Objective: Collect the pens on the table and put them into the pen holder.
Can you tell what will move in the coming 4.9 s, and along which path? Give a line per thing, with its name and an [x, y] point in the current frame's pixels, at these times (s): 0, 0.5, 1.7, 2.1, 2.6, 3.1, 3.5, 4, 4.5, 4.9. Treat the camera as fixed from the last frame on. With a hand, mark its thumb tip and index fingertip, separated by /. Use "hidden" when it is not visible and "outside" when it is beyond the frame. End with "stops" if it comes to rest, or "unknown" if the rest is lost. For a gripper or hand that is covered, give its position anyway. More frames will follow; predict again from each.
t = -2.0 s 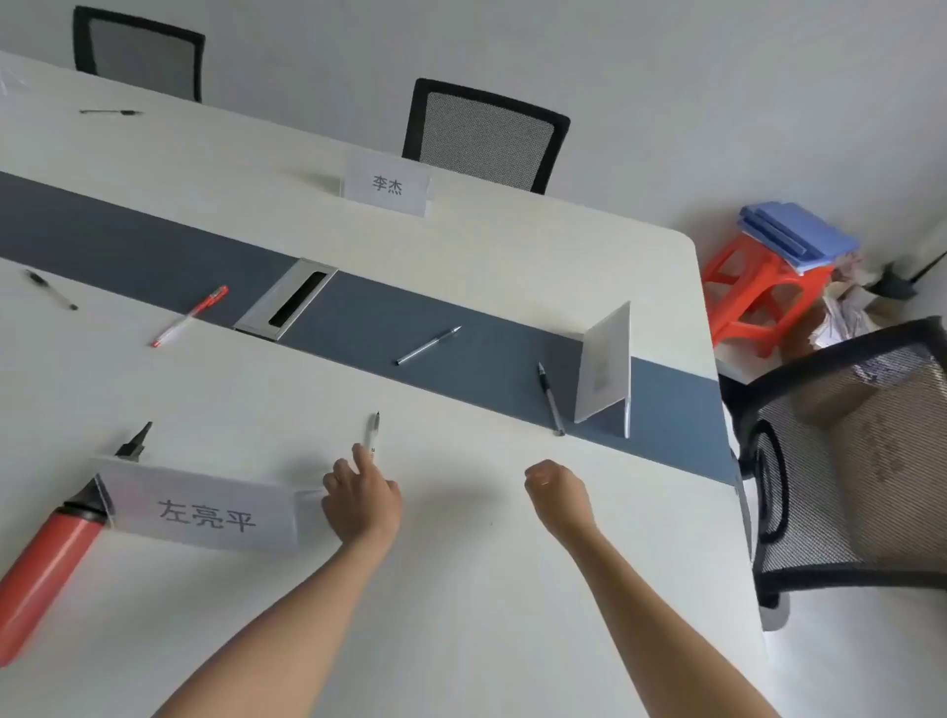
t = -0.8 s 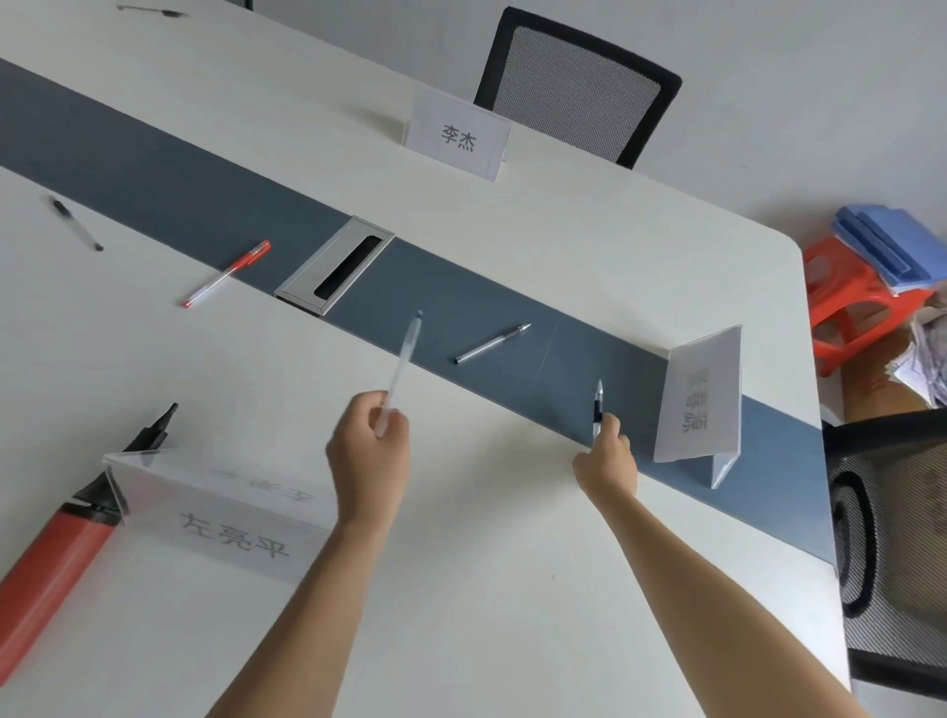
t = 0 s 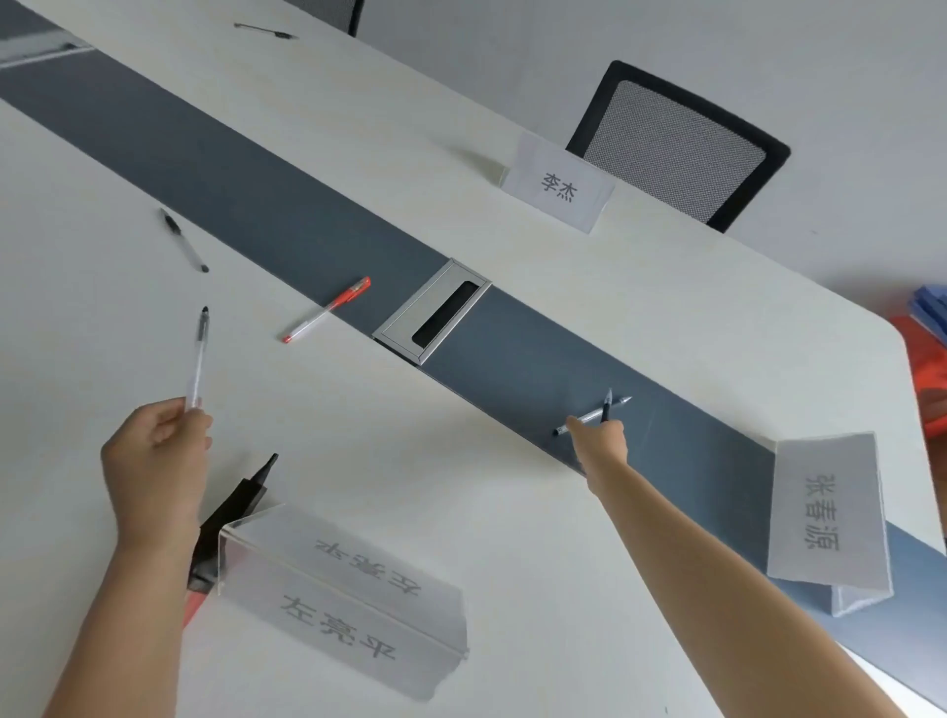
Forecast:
clear pen with dark tip: [197, 367] [309, 313] [388, 368] outside outside hidden hidden hidden hidden hidden
black grip pen: [604, 417] [590, 411] outside outside outside hidden hidden hidden hidden hidden
black grip pen: [592, 415] [582, 417] [687, 704] outside outside hidden hidden hidden hidden hidden
red capped pen: [327, 309] [327, 309] [409, 327] outside outside hidden hidden hidden hidden hidden
left hand: [196, 413]/[202, 394] [279, 331]/[283, 335] [397, 415]/[405, 431] outside outside unknown
right hand: [571, 421]/[588, 430] [575, 453]/[582, 453] outside outside outside unknown

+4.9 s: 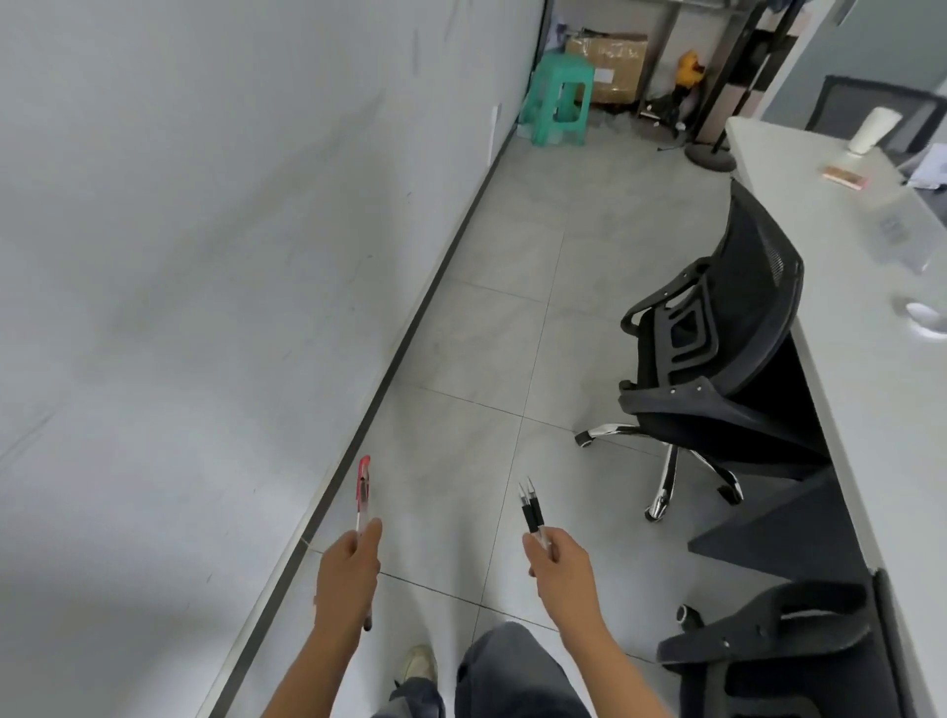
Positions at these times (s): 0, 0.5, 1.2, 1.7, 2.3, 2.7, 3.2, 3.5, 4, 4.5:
black grip pen: [539, 521] [598, 322] [583, 182] [600, 154] [599, 110] [596, 69] [594, 57] [604, 27] [596, 25] [604, 22]
black grip pen: [531, 524] [593, 324] [580, 183] [597, 154] [597, 111] [595, 69] [593, 58] [603, 28] [595, 26] [603, 22]
red capped pen: [361, 514] [472, 309] [476, 162] [526, 117] [541, 89] [531, 45] [535, 35] [550, 17] [547, 14] outside
left hand: [375, 520]/[366, 555] [480, 315]/[484, 338] [482, 171]/[484, 179] [530, 124]/[529, 126] [544, 93]/[547, 97] [534, 50]/[536, 53] [538, 40]/[538, 41] [552, 21]/[553, 24] [549, 17]/[551, 19] [574, 4]/[572, 0]
right hand: [525, 533]/[521, 540] [588, 326]/[590, 323] [576, 186]/[577, 186] [595, 152]/[597, 160] [597, 109]/[596, 115] [594, 67]/[595, 73] [592, 55]/[592, 61] [602, 26]/[601, 31] [595, 24]/[595, 29] [602, 21]/[601, 25]

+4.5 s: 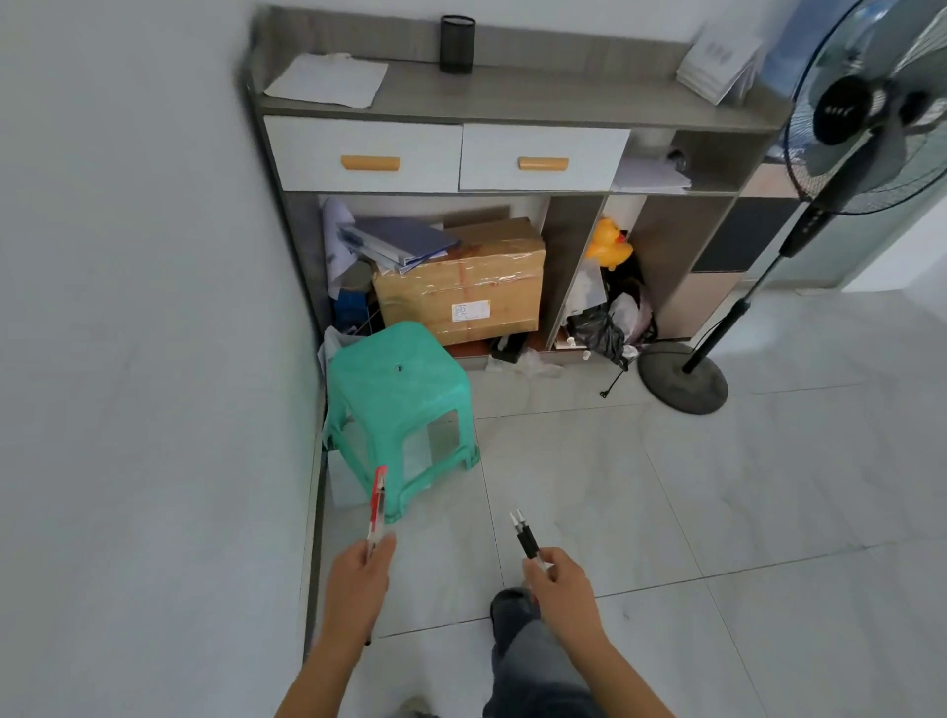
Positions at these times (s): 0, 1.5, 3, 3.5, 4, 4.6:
clear pen with dark tip: hidden [514, 144] outside outside [446, 28] [465, 7]
black grip pen: [533, 548] [606, 207] outside [465, 10] hidden hidden
black grip pen: [528, 551] [603, 209] outside [469, 11] hidden hidden
red capped pen: [373, 526] [503, 152] outside outside [457, 30] [457, 30]
left hand: [387, 533]/[375, 569] [519, 149]/[523, 159] outside outside/[448, 1] [456, 5]/[451, 7] [460, 7]/[455, 0]
right hand: [528, 560]/[525, 559] [601, 214]/[600, 214] outside outside outside [507, 34]/[506, 45]

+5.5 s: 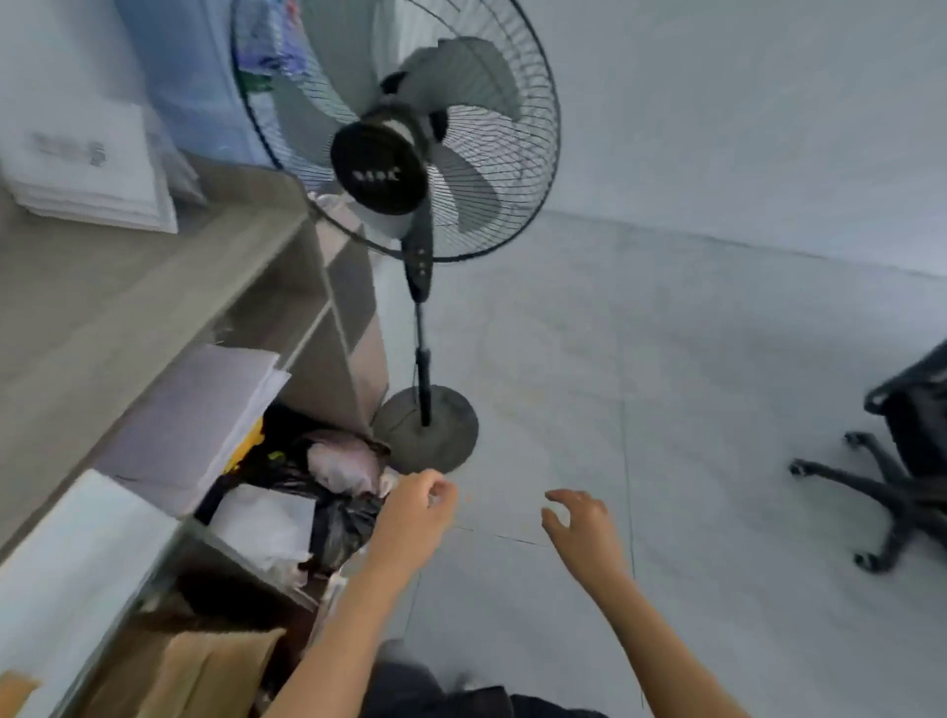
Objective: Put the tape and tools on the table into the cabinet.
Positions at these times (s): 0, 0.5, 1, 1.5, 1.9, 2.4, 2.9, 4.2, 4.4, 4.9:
left hand: [454, 485]/[452, 492] [681, 490]/[678, 502] [725, 399]/[716, 409] [946, 507]/[940, 513] outside outside outside outside outside unknown
right hand: [545, 504]/[546, 488] [784, 594]/[783, 593] [835, 547]/[838, 548] outside outside outside outside unknown

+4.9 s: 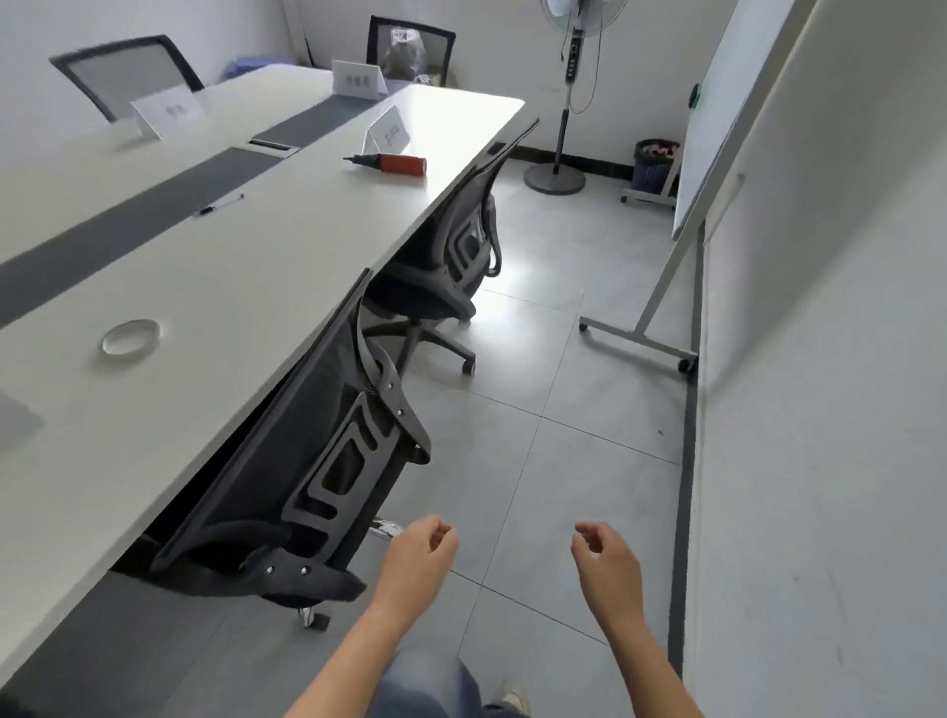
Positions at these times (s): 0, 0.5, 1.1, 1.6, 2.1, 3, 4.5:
black grip pen: [218, 204] [218, 204] [218, 204] [218, 204] [218, 204] [239, 246] outside
left hand: [450, 527]/[455, 542] [434, 236]/[441, 246] [282, 258]/[263, 257] [280, 265]/[241, 271] [276, 242]/[240, 275] [241, 267]/[234, 280] outside
right hand: [577, 535]/[571, 524] [533, 362]/[527, 360] [406, 258]/[399, 261] [308, 203]/[303, 209] [237, 197]/[219, 187] [258, 244]/[250, 245] outside

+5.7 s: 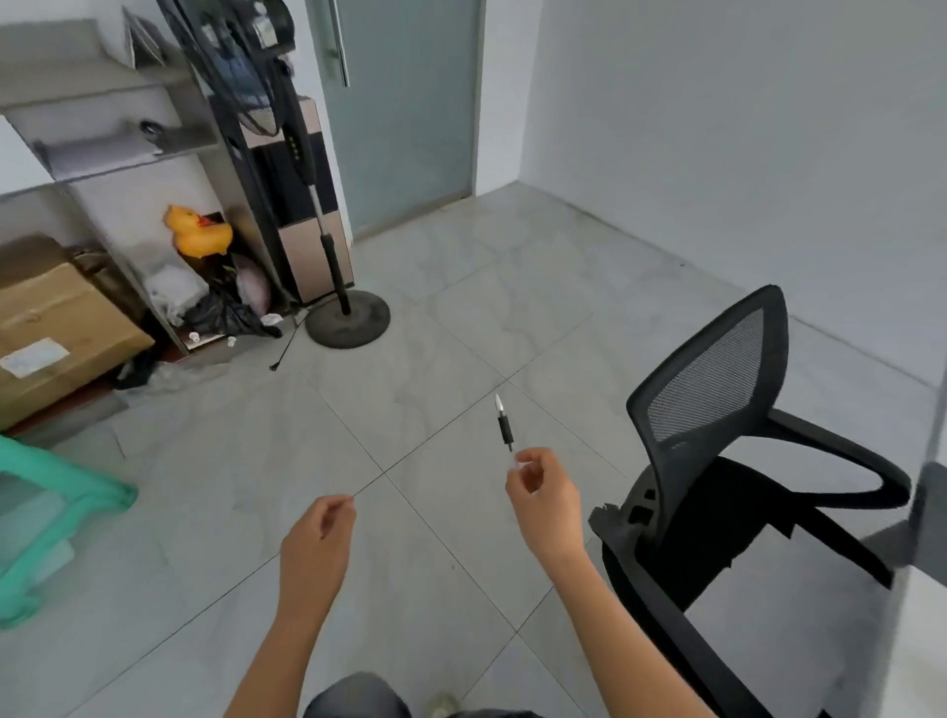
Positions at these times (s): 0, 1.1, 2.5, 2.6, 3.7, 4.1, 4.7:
black grip pen: [509, 441] [744, 217] outside outside outside outside outside
left hand: [350, 504]/[360, 500] [669, 217]/[669, 222] outside outside outside outside outside
right hand: [515, 470]/[511, 460] [733, 228]/[738, 222] outside outside outside outside outside

